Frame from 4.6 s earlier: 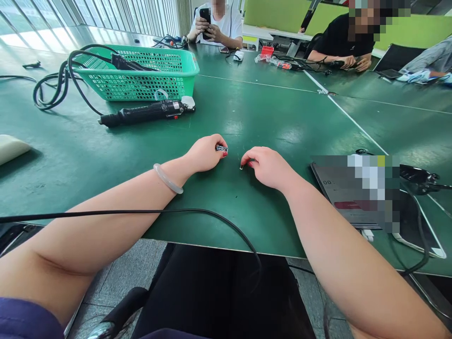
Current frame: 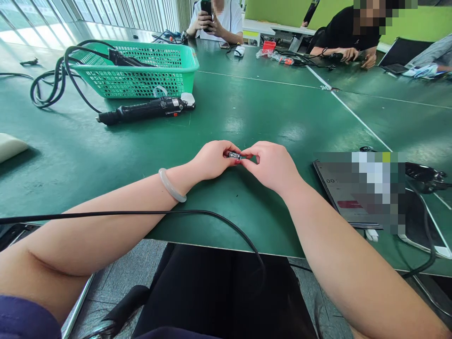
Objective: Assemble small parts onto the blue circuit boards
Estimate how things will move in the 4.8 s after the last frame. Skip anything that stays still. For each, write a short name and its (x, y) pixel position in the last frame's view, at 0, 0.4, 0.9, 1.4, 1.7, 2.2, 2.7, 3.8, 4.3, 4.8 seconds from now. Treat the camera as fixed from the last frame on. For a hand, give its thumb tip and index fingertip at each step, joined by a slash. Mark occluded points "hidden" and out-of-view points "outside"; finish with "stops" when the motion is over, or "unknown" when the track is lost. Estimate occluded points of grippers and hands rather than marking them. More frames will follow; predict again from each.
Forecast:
small blue circuit board: (234, 155) (244, 155) (239, 158) (238, 161) (238, 161) (238, 161) (240, 155) (237, 150) (238, 149) (233, 153)
left hand: (238, 162)/(240, 157) (245, 156)/(243, 159) (239, 158)/(243, 157) (238, 159)/(242, 160) (239, 158)/(241, 161) (240, 159)/(241, 161) (238, 157)/(242, 150) (233, 163)/(239, 147) (237, 147)/(239, 148) (232, 144)/(242, 148)
right hand: (243, 160)/(239, 158) (243, 159)/(240, 157) (241, 161)/(238, 158) (241, 162)/(237, 159) (241, 162)/(238, 159) (241, 162)/(238, 160) (244, 158)/(242, 155) (245, 151)/(243, 148) (243, 152)/(240, 150) (236, 155)/(232, 153)

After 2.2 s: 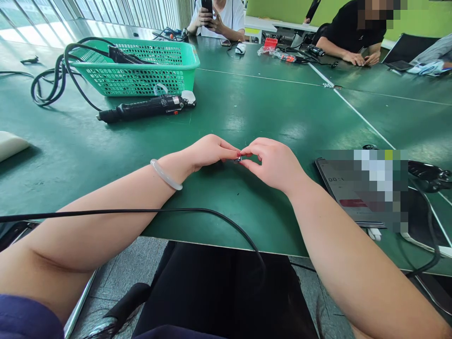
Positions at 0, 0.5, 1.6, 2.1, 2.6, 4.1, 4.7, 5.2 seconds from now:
small blue circuit board: (239, 159) (240, 153) (238, 148) (238, 147) (234, 151) (147, 151) hidden hidden
small blue circuit board: hidden hidden hidden hidden hidden hidden (140, 143) (185, 146)
left hand: (240, 157)/(242, 159) (239, 155)/(243, 148) (234, 161)/(239, 145) (238, 144)/(239, 146) (232, 142)/(242, 146) (157, 153)/(154, 150) (149, 144)/(151, 141) (247, 129)/(249, 136)
right hand: (242, 160)/(239, 158) (244, 156)/(242, 153) (246, 149)/(243, 146) (243, 150)/(241, 148) (237, 153)/(233, 151) (248, 147)/(243, 147) (248, 148)/(242, 148) (249, 151)/(243, 152)

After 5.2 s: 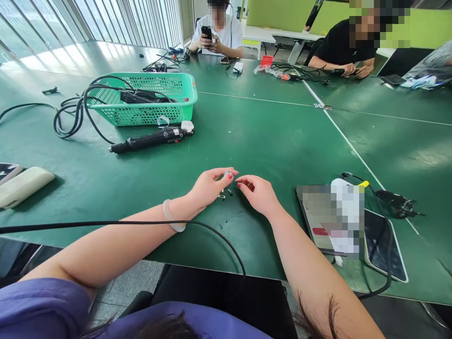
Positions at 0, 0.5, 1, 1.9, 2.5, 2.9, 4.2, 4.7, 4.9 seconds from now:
small blue circuit board: (185, 180) (223, 182) (225, 179) (229, 181) (230, 183) (231, 181) (230, 182) (227, 176) (224, 172)
left hand: (234, 173)/(237, 174) (225, 172)/(229, 169) (227, 180)/(231, 171) (233, 187)/(235, 174) (234, 189)/(236, 175) (234, 186)/(237, 173) (232, 187)/(229, 180) (229, 179)/(225, 175) (224, 174)/(221, 170)
right hand: (239, 183)/(234, 182) (237, 192)/(235, 195) (237, 179)/(236, 180) (228, 178)/(233, 183) (227, 180)/(234, 184) (239, 173)/(239, 184) (232, 178)/(231, 180) (235, 176)/(230, 174) (237, 177)/(232, 176)

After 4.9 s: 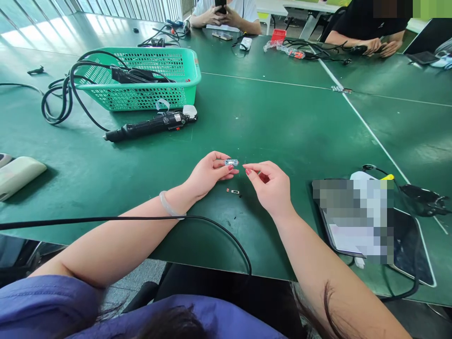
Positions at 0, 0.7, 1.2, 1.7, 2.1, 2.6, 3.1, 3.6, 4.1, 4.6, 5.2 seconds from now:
small blue circuit board: (232, 163) (232, 168) (235, 174) (234, 168) (233, 164) (238, 169) (238, 171) (238, 171) (238, 170) (234, 167) (235, 166)
small silver metal clip: (235, 191) (235, 191) (235, 191) (235, 191) (235, 191) (235, 191) (235, 191) (235, 191) (235, 191) (235, 189) (236, 176)
tiny copper-colored part: (228, 190) (238, 174) hidden hidden hidden hidden hidden hidden hidden hidden hidden
tiny black part: (240, 196) (240, 196) (240, 196) (240, 196) (240, 196) (246, 174) (244, 172) hidden hidden hidden hidden
left hand: (233, 166)/(229, 161) (232, 173)/(229, 165) (239, 180)/(235, 173) (236, 170)/(232, 166) (235, 165)/(230, 162) (240, 173)/(234, 167) (244, 177)/(233, 170) (243, 177)/(233, 169) (241, 176)/(232, 168) (237, 172)/(231, 165) (238, 171)/(231, 165)
right hand: (248, 169)/(242, 167) (240, 175)/(236, 177) (245, 172)/(240, 179) (251, 172)/(241, 169) (243, 196)/(238, 198) (250, 171)/(248, 172) (247, 174)/(244, 175) (248, 174)/(246, 174) (250, 175)/(248, 175) (238, 187)/(236, 191) (240, 176)/(236, 179)

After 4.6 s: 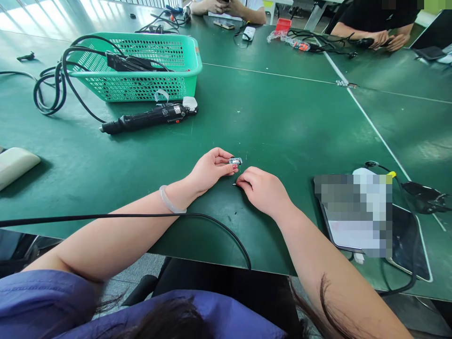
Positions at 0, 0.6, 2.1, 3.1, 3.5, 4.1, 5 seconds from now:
small silver metal clip: (236, 184) (237, 171) (241, 167) hidden hidden hidden hidden
left hand: (238, 166)/(232, 159) (239, 165)/(232, 159) (240, 173)/(235, 164) (239, 173)/(235, 164) (239, 171)/(235, 163) (239, 178)/(238, 155) (233, 166)/(236, 161)
right hand: (239, 181)/(237, 186) (241, 170)/(237, 174) (250, 163)/(244, 169) (255, 163)/(245, 161) (244, 172)/(241, 158) (246, 168)/(242, 162) (236, 171)/(235, 167)

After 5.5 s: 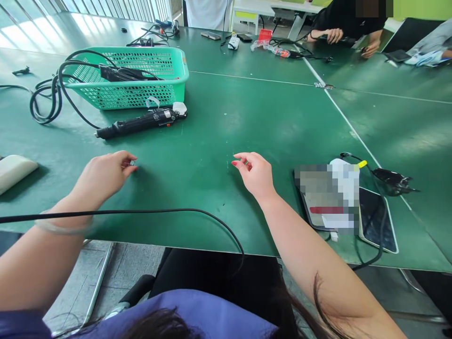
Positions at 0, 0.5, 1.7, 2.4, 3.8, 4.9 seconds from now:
left hand: (139, 166)/(136, 165) (136, 168)/(135, 167) (147, 164)/(150, 164) (215, 152)/(220, 152) (225, 165)/(229, 158) (224, 165)/(231, 156)
right hand: (234, 161)/(233, 158) (236, 157)/(233, 159) (235, 160)/(231, 164) (254, 160)/(244, 155) (232, 167)/(228, 163) (230, 164)/(227, 166)

